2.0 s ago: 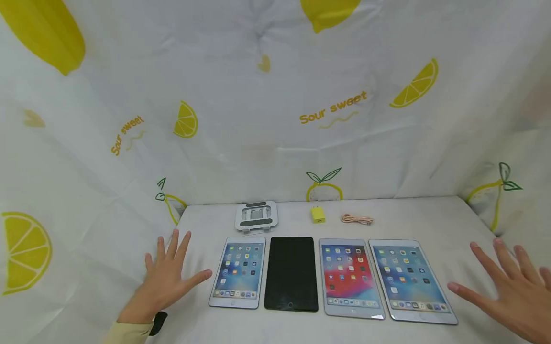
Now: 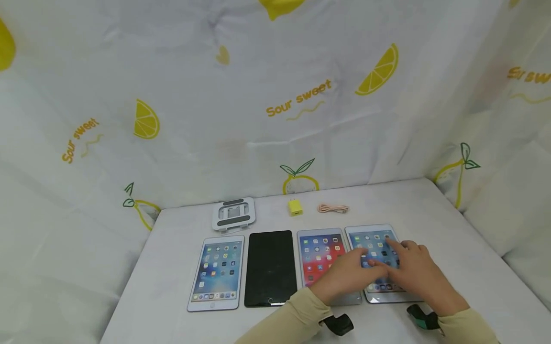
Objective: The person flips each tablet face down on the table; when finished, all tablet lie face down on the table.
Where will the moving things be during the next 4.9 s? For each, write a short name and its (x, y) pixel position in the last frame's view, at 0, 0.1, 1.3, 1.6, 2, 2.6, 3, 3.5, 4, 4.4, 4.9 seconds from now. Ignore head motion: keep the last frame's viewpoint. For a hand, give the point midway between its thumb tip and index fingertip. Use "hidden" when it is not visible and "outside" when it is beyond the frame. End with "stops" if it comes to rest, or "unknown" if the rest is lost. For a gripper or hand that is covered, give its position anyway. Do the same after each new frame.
large gold tablet with white bezel: (384, 262) (384, 262) (381, 261) (378, 257) (372, 256) (366, 254) (362, 254) (360, 253) (362, 253) (366, 253) (382, 254)
left hand: (387, 262) (387, 261) (373, 245) (369, 241) (363, 237) (362, 234) (362, 233) (359, 227) (363, 228) (365, 234) (378, 249)
right hand: (389, 252) (389, 252) (380, 254) (375, 250) (371, 249) (364, 247) (362, 244) (361, 242) (364, 239) (369, 237) (399, 238)

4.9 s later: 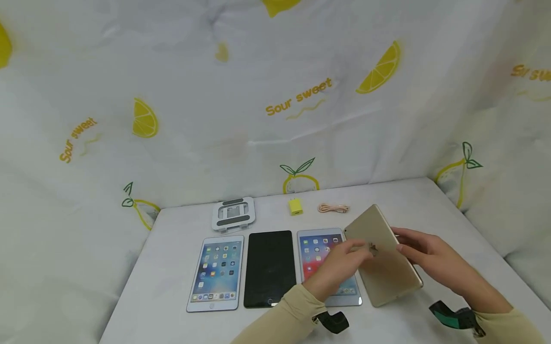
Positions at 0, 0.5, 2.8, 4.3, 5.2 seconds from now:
left hand: (379, 249) (380, 254) (378, 256) (315, 251) (303, 242)
right hand: (400, 238) (415, 246) unknown

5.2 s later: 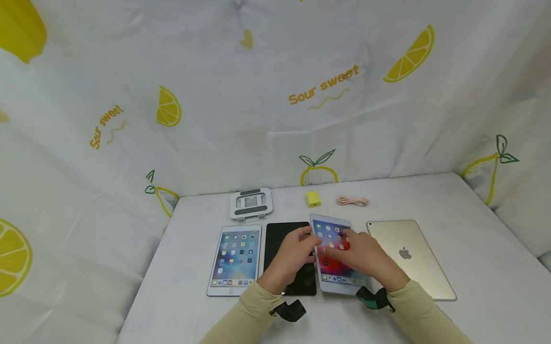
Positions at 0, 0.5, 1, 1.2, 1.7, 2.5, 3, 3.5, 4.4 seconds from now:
gold tablet with red wallpaper: (339, 253) (335, 252) (333, 250) (332, 250) (328, 249) stops
right hand: (339, 242) (335, 240) (333, 239) (331, 239) (329, 239) (324, 238) (323, 238) (323, 238) (327, 235)

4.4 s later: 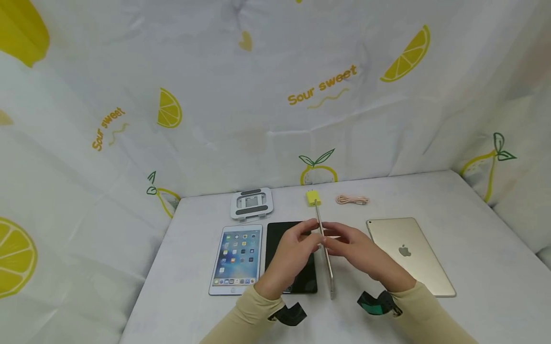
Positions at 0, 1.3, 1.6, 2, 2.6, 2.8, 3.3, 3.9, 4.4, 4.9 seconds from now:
gold tablet with red wallpaper: (325, 247) (349, 255) stops
left hand: (327, 228) (335, 249) (334, 249) (335, 249) (335, 249) (335, 250) (332, 249) (286, 245) stops
right hand: (327, 233) (376, 242) (377, 244) (377, 248) (368, 255) (366, 260) (351, 253) (304, 246) (301, 250) (300, 251)

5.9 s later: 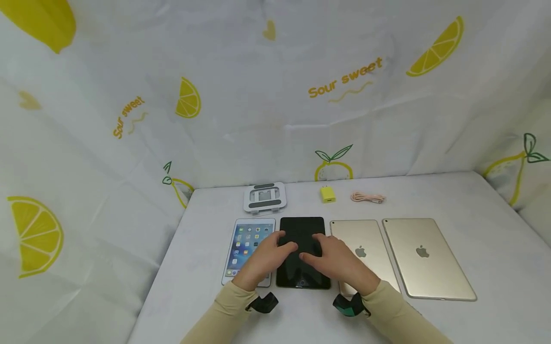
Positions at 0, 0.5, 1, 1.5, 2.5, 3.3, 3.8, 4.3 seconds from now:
gray tablet with black screen: (303, 251) (303, 250) (302, 248) (298, 248) (297, 248) (298, 248) (302, 248) (314, 248)
right hand: (314, 248) (313, 248) (310, 248) (308, 245) (304, 239) (301, 237) (306, 235) (325, 234)

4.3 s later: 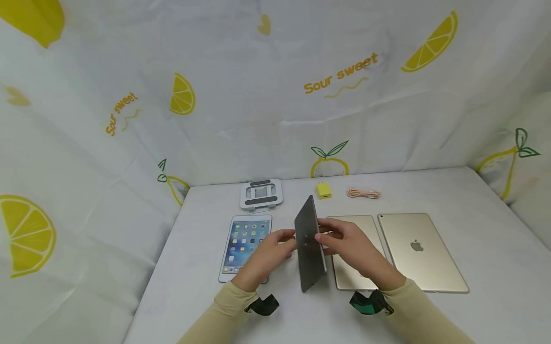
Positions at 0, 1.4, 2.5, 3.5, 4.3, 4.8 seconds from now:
gray tablet with black screen: (310, 244) (314, 246) (306, 250) stops
left hand: (305, 237) (301, 241) (292, 239) (292, 238) (267, 235) (232, 245)
right hand: (321, 229) (337, 235) (334, 244) (327, 248) (297, 245) (258, 245)

